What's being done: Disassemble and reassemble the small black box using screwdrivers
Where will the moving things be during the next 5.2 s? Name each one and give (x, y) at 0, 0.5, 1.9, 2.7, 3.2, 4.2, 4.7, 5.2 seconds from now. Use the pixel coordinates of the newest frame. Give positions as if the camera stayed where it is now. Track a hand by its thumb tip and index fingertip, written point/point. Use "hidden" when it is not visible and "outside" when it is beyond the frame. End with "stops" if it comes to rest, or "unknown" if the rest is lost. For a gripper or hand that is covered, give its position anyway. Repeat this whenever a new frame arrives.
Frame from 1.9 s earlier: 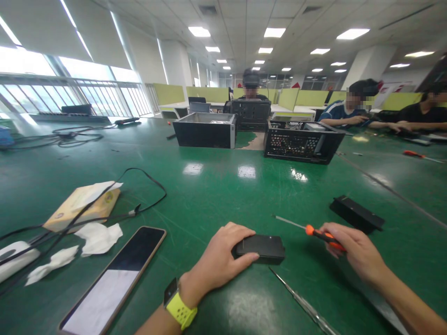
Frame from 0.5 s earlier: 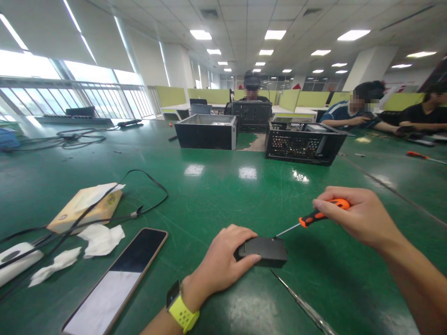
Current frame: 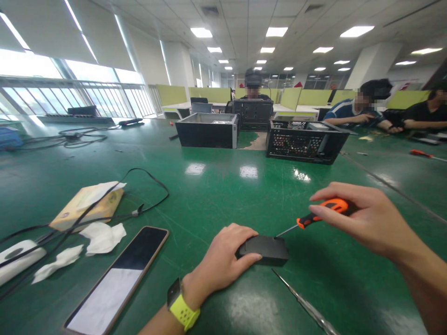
orange and black screwdriver: (316, 215) (315, 228) (308, 243) (335, 229) (327, 236) (320, 244) stops
clear-handled tester screwdriver: (309, 308) (309, 308) (309, 308) (309, 308) (309, 308) (316, 287) (306, 255) (297, 263)
right hand: (312, 210)/(313, 207) (309, 210)/(317, 227) (303, 236)/(303, 230) (335, 221)/(333, 225) (328, 236)/(330, 237) (325, 297)/(334, 307) (315, 262)/(306, 258) (306, 261)/(296, 262)

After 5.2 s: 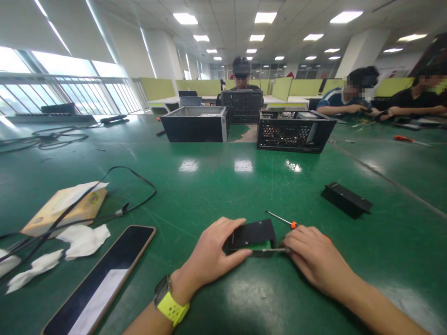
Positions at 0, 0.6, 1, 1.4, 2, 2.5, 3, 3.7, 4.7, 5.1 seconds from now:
small black box: (251, 238) (251, 242) (252, 242) (251, 242) (251, 241) (250, 240) (255, 246) (262, 243) (318, 194) (318, 194)
small black box: (346, 200) (346, 200) (346, 200) (346, 200) (346, 200) (346, 200) (346, 200) (346, 200) (363, 187) (259, 239)
clear-handled tester screwdriver: (284, 250) (302, 269) (301, 255) (300, 246) (304, 254) (294, 269) (288, 282) stops
left hand: (248, 251)/(247, 223) (250, 249)/(249, 228) (250, 247)/(249, 229) (250, 252)/(248, 228) (247, 246)/(249, 230) (248, 249)/(248, 228) (255, 258)/(253, 236) (251, 254)/(249, 222) (239, 233)/(239, 221) (249, 254)/(245, 218)
right hand: (293, 247)/(284, 249) (301, 273)/(299, 278) (298, 264)/(288, 259) (296, 250)/(286, 247) (295, 256)/(289, 258) (293, 278)/(311, 290) (273, 262)/(271, 232) (275, 252)/(271, 233) (359, 196)/(375, 194) (281, 248)/(277, 222)

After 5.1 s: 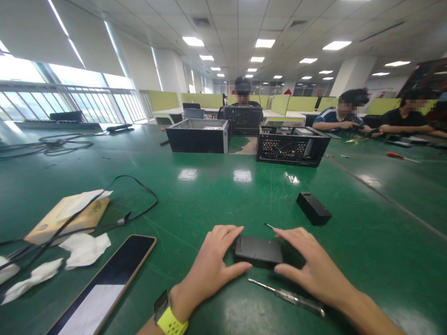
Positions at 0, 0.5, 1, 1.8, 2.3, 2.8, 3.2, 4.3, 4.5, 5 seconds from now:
orange and black screwdriver: (270, 227) (325, 231) (322, 234) (296, 223) (288, 229) (287, 229) (286, 230) (296, 241) stops
clear-handled tester screwdriver: (286, 297) (286, 297) (286, 297) (286, 297) (286, 297) (286, 297) (286, 297) (286, 297) (287, 298) (306, 278)
left hand: (248, 267)/(245, 230) (247, 260)/(246, 240) (247, 259)/(247, 238) (247, 261)/(247, 240) (248, 261)/(248, 239) (248, 261)/(247, 240) (248, 261)/(247, 240) (250, 261)/(249, 244) (250, 261)/(249, 243) (249, 257)/(247, 241)
right hand: (279, 261)/(276, 235) (341, 229)/(330, 225) (339, 231)/(329, 228) (287, 217)/(297, 223) (289, 210)/(291, 226) (289, 211)/(291, 227) (287, 214)/(287, 225) (303, 279)/(310, 277) (318, 316)/(322, 320) (321, 295)/(337, 302)

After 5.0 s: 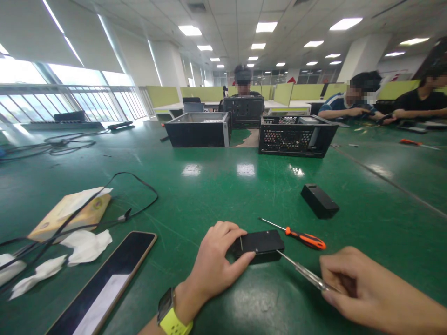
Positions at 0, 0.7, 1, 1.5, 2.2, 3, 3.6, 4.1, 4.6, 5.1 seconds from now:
small black box: (320, 201) (320, 201) (320, 201) (320, 201) (320, 201) (269, 237) (263, 248) stops
small black box: (260, 247) (261, 245) (256, 244) (275, 270) (365, 208) (376, 207) stops
orange and black screwdriver: (301, 237) (301, 237) (301, 237) (301, 237) (301, 237) (301, 237) (332, 215) (325, 217) (300, 208) (301, 217)
clear-handled tester screwdriver: (312, 277) (288, 281) (288, 309) (281, 314) stops
left hand: (250, 253)/(248, 237) (253, 256)/(251, 237) (253, 256)/(249, 236) (268, 284)/(265, 253) (246, 251)/(246, 228) (249, 256)/(243, 218) (250, 255)/(251, 237) stops
right hand: (328, 293)/(346, 301) (293, 293)/(306, 311) (318, 331)/outside (284, 284)/(276, 245) (355, 205)/(386, 199) (281, 248)/(275, 228) (342, 207)/(332, 206) (337, 209)/(328, 208) (291, 204)/(297, 213) (298, 203)/(305, 217)

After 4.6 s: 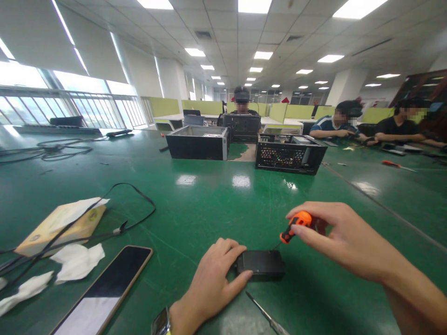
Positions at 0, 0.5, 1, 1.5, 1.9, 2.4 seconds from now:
orange and black screwdriver: (294, 227) (295, 235) (287, 245) (299, 247) (294, 249) (291, 255)
clear-handled tester screwdriver: (278, 329) (278, 329) (278, 329) (278, 329) (278, 329) (290, 314)
right hand: (286, 222)/(292, 230) (293, 221)/(299, 235) (283, 235)/(286, 241) (297, 238)/(313, 246) (299, 252)/(306, 259) outside

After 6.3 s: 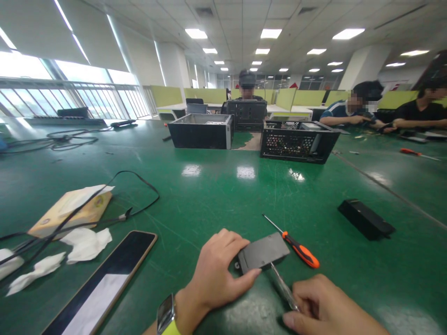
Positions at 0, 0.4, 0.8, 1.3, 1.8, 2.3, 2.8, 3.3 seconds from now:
small black box: (263, 254) (260, 255) (261, 254) (260, 255) (259, 256) (333, 214) stops
clear-handled tester screwdriver: (286, 291) (303, 322) stops
left hand: (257, 270)/(253, 249) (257, 272)/(253, 247) (256, 273)/(251, 246) (256, 273)/(251, 248) (255, 274)/(252, 249) (244, 249)/(242, 227) stops

